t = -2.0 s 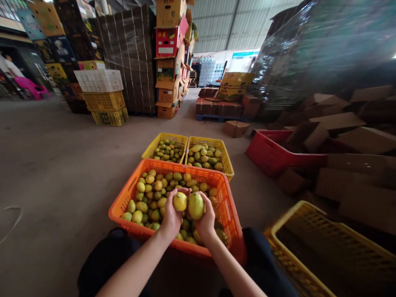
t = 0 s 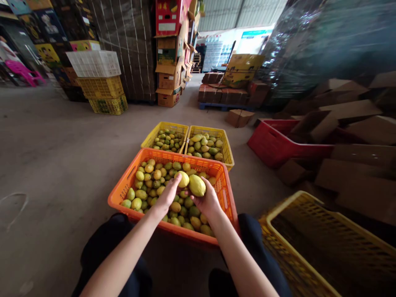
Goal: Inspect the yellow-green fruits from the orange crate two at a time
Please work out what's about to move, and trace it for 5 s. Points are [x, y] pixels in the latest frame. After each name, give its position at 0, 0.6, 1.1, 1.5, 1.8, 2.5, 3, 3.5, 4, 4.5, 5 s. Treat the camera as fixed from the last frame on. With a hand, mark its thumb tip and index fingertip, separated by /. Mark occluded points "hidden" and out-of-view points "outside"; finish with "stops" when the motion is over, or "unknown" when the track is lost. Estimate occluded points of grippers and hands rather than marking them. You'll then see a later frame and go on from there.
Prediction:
small yellow lemon: hidden [184, 183] [181, 181] [182, 181] [178, 176] [170, 175] [171, 176] [171, 181] [170, 176] [170, 176] [171, 174]
large yellow-green lemon: [197, 186] [197, 184] [195, 184] [196, 183] [199, 174] [192, 179] [193, 180] [191, 185] [188, 184] [187, 181] [192, 176]
right hand: [199, 178]/[191, 178] [202, 175]/[192, 180] [200, 173]/[189, 181] [199, 173]/[193, 175] [193, 181]/[203, 165] [185, 185]/[195, 172] [185, 186]/[199, 173] [193, 174]/[186, 179] [189, 175]/[187, 177] [182, 185]/[188, 167] [188, 181]/[194, 170]

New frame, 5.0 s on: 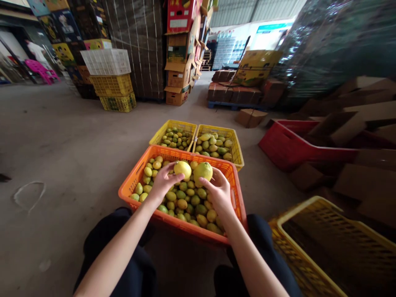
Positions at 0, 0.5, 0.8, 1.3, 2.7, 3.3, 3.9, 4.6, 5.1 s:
small yellow lemon: [183, 170] [183, 166] [180, 165] [181, 166] [178, 173] [176, 173] [179, 174] [188, 171] [194, 170]
large yellow-green lemon: [203, 173] [205, 170] [207, 170] [211, 172] [207, 174] [208, 181] [206, 181] [209, 176] [210, 173]
left hand: [183, 174]/[179, 165] [176, 168]/[179, 162] [177, 167]/[178, 162] [176, 166]/[179, 165] [172, 166]/[182, 168] [171, 166]/[182, 172] [173, 168]/[183, 172] [183, 165]/[194, 171] [194, 167]/[196, 170]
right hand: [199, 178]/[205, 168] [212, 170]/[207, 167] [211, 171]/[207, 164] [212, 171]/[211, 165] [214, 169]/[209, 170] [209, 171]/[206, 172] [209, 170]/[204, 172] [214, 169]/[204, 174] [210, 172]/[210, 168]

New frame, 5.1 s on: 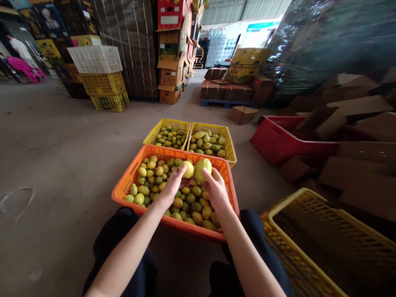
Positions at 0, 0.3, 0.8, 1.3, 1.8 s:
small yellow lemon: [187, 169] [183, 171] [176, 168] [187, 165] [187, 174]
large yellow-green lemon: [203, 171] [203, 170] [200, 170] [215, 171] [211, 181]
left hand: [187, 166]/[189, 169] [190, 180]/[181, 164] [180, 174]/[173, 163] [180, 164]/[189, 166] [181, 171]/[191, 168]
right hand: [202, 170]/[203, 166] [196, 176]/[208, 163] [193, 175]/[206, 163] [222, 164]/[211, 167] [214, 172]/[210, 171]

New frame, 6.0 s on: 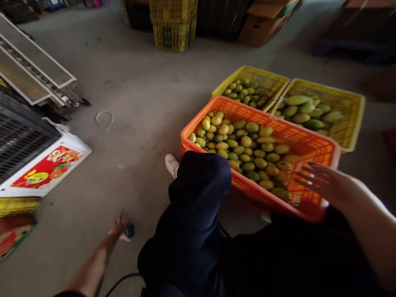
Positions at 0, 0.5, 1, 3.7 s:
small black device: hidden [133, 231] [119, 274] hidden
right hand: [313, 169]/[312, 168] [336, 207]/[327, 200] [348, 222]/[331, 213] outside

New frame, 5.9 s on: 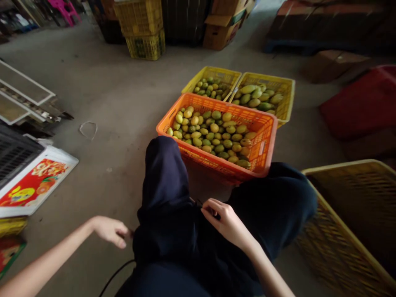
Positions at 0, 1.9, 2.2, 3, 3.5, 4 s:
blemished yellow lemon: hidden [198, 108] [177, 104] [182, 104] [218, 107] [231, 110]
large round green lemon: hidden hidden hidden hidden [269, 102] [252, 113]
left hand: [131, 245]/[135, 241] [200, 99]/[206, 98] [176, 97]/[181, 95] [179, 97]/[183, 94] [215, 98]/[219, 94] [230, 99]/[239, 96]
right hand: [204, 208]/[204, 216] [240, 158]/[240, 159] [208, 148]/[208, 149] unknown

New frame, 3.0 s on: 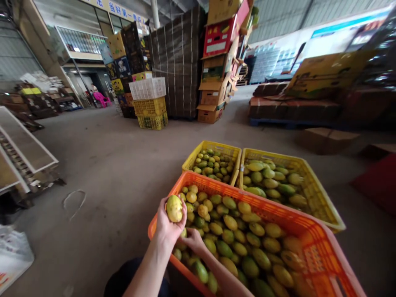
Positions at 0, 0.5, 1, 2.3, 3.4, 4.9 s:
blemished yellow lemon: [174, 209] [227, 230] [254, 256] [248, 249] [246, 254] [232, 239]
large round green lemon: hidden [330, 277] [296, 276] [300, 279] outside [285, 273]
left hand: [172, 197]/[176, 195] [220, 213]/[225, 209] [245, 231]/[258, 230] [241, 227]/[245, 218] [237, 226]/[241, 228] [225, 221]/[232, 229]

